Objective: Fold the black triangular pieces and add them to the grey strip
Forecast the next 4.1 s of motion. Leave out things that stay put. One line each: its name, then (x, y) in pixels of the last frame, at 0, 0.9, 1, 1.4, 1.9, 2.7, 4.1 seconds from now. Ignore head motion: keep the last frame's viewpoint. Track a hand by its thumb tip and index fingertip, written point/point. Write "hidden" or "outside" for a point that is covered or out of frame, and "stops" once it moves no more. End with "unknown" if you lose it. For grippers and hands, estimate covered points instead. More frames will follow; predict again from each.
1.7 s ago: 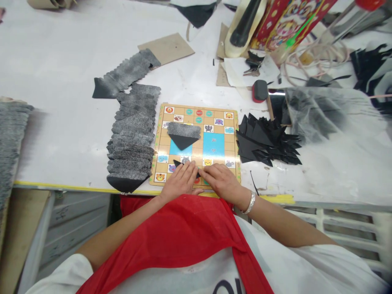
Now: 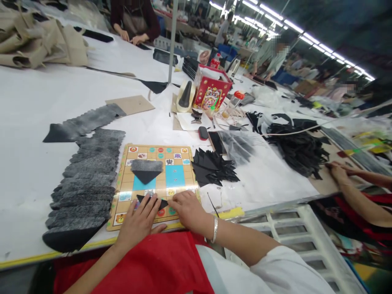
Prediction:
black triangular piece: (153, 203) (190, 159) hidden hidden hidden hidden hidden
black triangular piece: (146, 171) (146, 171) (146, 171) (146, 177) (154, 189) (149, 197) (149, 201)
left hand: (163, 222)/(162, 199) (141, 183)/(144, 185) (142, 183)/(144, 184) (148, 192)/(148, 187) (138, 182)/(139, 172) (146, 210)/(147, 201) (146, 204)/(142, 192)
right hand: (173, 207)/(169, 202) (189, 169)/(188, 171) (183, 168)/(183, 167) (148, 176)/(149, 179) (163, 189)/(160, 184) (147, 194)/(150, 190) (149, 201)/(146, 195)

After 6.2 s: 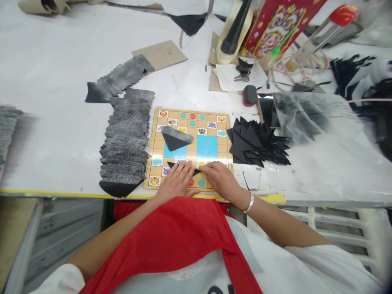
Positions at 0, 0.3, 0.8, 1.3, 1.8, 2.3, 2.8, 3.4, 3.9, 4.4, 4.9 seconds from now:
black triangular piece: (187, 170) (187, 170) (186, 172) (224, 137) stops
black triangular piece: (176, 138) (176, 138) (176, 138) (176, 138) (177, 138) (162, 144) (183, 160) (197, 164) (193, 174) (188, 175) (185, 178)
black triangular piece: hidden hidden hidden hidden hidden hidden (171, 156) (168, 129) stops
left hand: (198, 190)/(194, 167) (197, 191)/(194, 168) (190, 189)/(183, 165) (179, 159)/(178, 148) (168, 140)/(169, 144) (150, 149)/(156, 148) (162, 146)/(160, 153) (174, 156)/(174, 140) (182, 182)/(188, 176) (181, 185)/(183, 176) (180, 184)/(177, 170)
right hand: (206, 174)/(198, 169) (205, 177)/(199, 171) (205, 182)/(198, 172) (245, 150)/(240, 143) (180, 152)/(178, 149) (181, 146)/(179, 132) (179, 144)/(189, 154) (203, 155)/(205, 147) (197, 169)/(195, 167) (185, 170)/(188, 169) (186, 175)/(182, 169)

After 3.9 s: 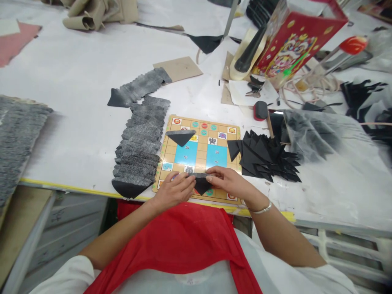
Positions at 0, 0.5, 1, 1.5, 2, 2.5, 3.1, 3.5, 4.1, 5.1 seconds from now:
black triangular piece: (202, 182) (195, 182) (192, 185) (192, 185) (189, 183) (193, 184) (195, 184) (191, 179) (193, 181) (197, 188)
left hand: (191, 189)/(196, 184) (189, 192)/(192, 183) (189, 191)/(187, 176) (190, 192)/(186, 174) (187, 188)/(186, 176) (192, 192)/(191, 175) (196, 202)/(197, 178) (206, 203)/(205, 181) (205, 204)/(205, 183) (199, 203)/(198, 179)
right hand: (207, 178)/(205, 175) (195, 177)/(197, 177) (195, 183)/(191, 176) (194, 185)/(190, 176) (194, 183)/(189, 176) (205, 191)/(200, 183) (211, 194)/(204, 187) (210, 196)/(206, 187) (213, 196)/(208, 188) (215, 201)/(209, 190)

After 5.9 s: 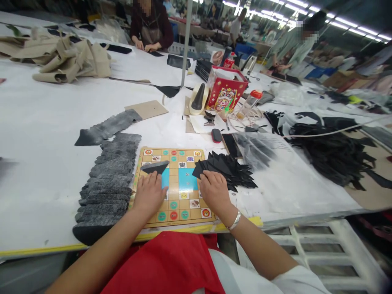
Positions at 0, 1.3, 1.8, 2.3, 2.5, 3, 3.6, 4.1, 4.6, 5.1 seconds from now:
black triangular piece: (156, 167) (166, 201) (165, 201) (165, 201) (163, 200) (168, 201) (169, 202) (168, 200) (168, 201) (167, 204)
left hand: (166, 189)/(161, 177) (165, 210)/(163, 198) (163, 208)/(161, 190) (164, 207)/(159, 190) (162, 203)/(156, 188) (165, 206)/(163, 190) (173, 215)/(168, 194) (177, 224)/(177, 199) (177, 225)/(179, 201) (167, 215)/(165, 192)
right hand: (200, 183)/(199, 177) (169, 198)/(164, 192) (168, 199)/(163, 193) (168, 199)/(163, 192) (167, 200)/(162, 193) (178, 204)/(173, 199) (183, 208)/(177, 202) (186, 211)/(180, 204) (189, 210)/(182, 202) (190, 214)/(182, 204)

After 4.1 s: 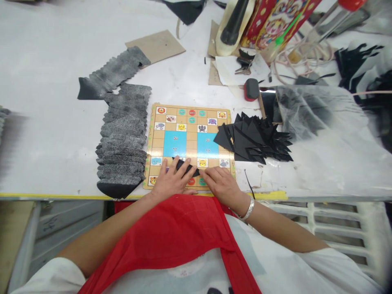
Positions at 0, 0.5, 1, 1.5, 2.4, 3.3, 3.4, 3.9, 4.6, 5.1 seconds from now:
black triangular piece: (186, 168) (186, 169) (185, 172) (191, 171) (214, 142) hidden hidden hidden hidden hidden
black triangular piece: (118, 189) (118, 189) (118, 189) (118, 189) (118, 189) (113, 188) (112, 189) (113, 184) (170, 172) (174, 179)
left hand: (196, 191)/(197, 168) (196, 192)/(198, 170) (186, 183)/(184, 159) (195, 192)/(199, 170) (191, 192)/(195, 178) (94, 207)/(95, 202) (95, 206)/(98, 199) (102, 199)/(104, 189) (121, 196)/(119, 189) (165, 189)/(167, 182)
right hand: (206, 181)/(200, 173) (209, 180)/(201, 171) (210, 184)/(201, 173) (206, 184)/(202, 174) (221, 145)/(218, 137) (108, 197)/(105, 190) (102, 198)/(106, 192) (91, 187)/(101, 187) (166, 182)/(167, 175) (170, 174)/(170, 168)

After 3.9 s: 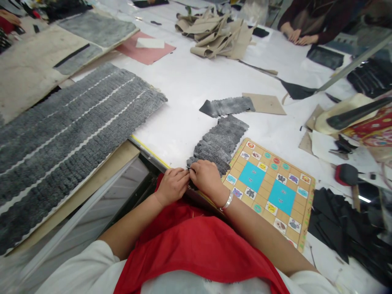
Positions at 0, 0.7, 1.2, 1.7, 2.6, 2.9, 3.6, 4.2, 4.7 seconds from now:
black triangular piece: (190, 175) (241, 197) (238, 204) (237, 205) (236, 204) (236, 206) (237, 206) (241, 209) (241, 211)
left hand: (188, 182)/(192, 176) (209, 191)/(213, 185) (235, 209)/(240, 204) (237, 211)/(239, 204) (239, 206)/(238, 195) (240, 209)/(242, 193) (241, 204)/(244, 196) (243, 216)/(248, 199) (245, 229)/(250, 203)
right hand: (191, 170)/(192, 173) (248, 205)/(246, 199) (250, 200)/(248, 195) (245, 198)/(249, 198) (245, 205)/(240, 196) (243, 205)/(240, 196) (244, 205)/(240, 198) (258, 222)/(252, 210) (262, 226)/(255, 214)

